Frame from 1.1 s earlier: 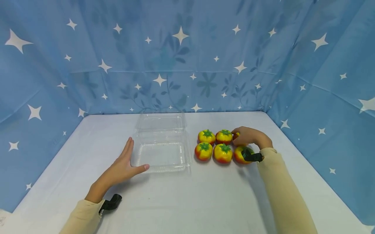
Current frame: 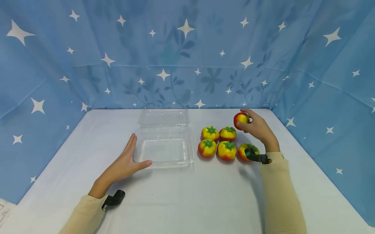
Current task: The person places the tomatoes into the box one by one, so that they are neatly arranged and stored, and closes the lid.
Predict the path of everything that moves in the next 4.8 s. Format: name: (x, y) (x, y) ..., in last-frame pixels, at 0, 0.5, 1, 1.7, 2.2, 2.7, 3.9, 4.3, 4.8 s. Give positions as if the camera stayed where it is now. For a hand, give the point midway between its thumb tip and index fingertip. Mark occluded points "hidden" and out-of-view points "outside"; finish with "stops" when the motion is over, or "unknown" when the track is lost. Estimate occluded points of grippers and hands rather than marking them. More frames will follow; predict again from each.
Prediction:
red-yellow tomato: (241, 121) (211, 113) (176, 117) (151, 134) (148, 138) stops
right hand: (241, 117) (213, 108) (178, 113) (152, 131) (149, 136) (148, 136) (166, 122) (182, 122) (211, 122)

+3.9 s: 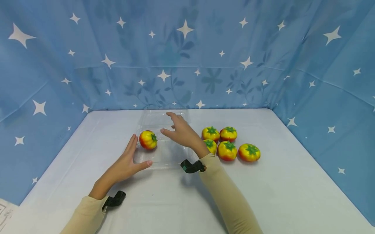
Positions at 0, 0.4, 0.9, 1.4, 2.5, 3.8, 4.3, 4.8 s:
red-yellow tomato: (249, 153) (249, 153) (249, 153) (249, 153) (249, 153) (251, 138) (246, 131) (227, 128)
right hand: (166, 122) (182, 122) (211, 122) (224, 126) (243, 146) (247, 137) (243, 130) (225, 126)

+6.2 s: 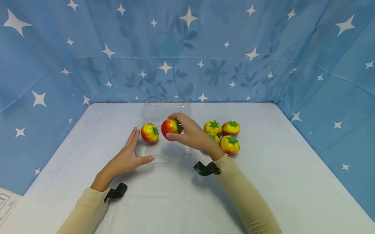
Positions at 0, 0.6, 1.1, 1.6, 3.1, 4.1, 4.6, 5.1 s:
red-yellow tomato: (171, 129) (153, 143) (150, 146) stops
right hand: (169, 127) (152, 140) (148, 144) (148, 142) (161, 129) (213, 105) (231, 111) (233, 121)

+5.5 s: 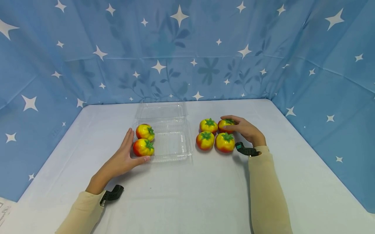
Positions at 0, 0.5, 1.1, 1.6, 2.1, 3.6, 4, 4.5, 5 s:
red-yellow tomato: (226, 126) (228, 125) (231, 117) (228, 111) (219, 110) (166, 118) (162, 125) (160, 130) (159, 132)
right hand: (225, 123) (228, 123) (232, 111) (227, 106) (220, 105) (167, 115) (162, 123) (161, 129) (160, 130)

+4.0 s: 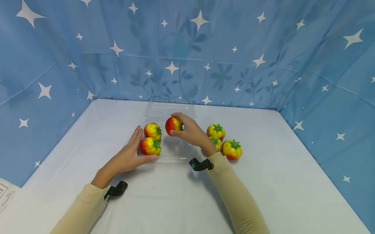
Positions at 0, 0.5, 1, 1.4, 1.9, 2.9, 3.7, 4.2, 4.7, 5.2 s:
red-yellow tomato: (174, 126) (171, 131) stops
right hand: (173, 124) (171, 130) (169, 131) (170, 131) (170, 131) (174, 124) (194, 118) (213, 125) (225, 136) (227, 146)

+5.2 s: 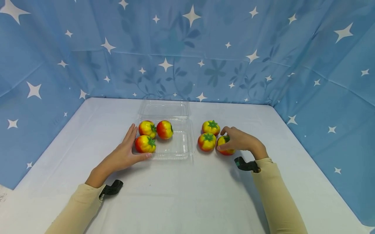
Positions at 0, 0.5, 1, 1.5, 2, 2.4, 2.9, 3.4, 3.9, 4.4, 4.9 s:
red-yellow tomato: (226, 146) (227, 144) (231, 132) (228, 125) (218, 123) (208, 124) (186, 126) (171, 137) (164, 143) stops
right hand: (222, 142) (224, 141) (231, 130) (228, 121) (217, 121) (206, 122) (185, 123) (169, 134) (164, 141) stops

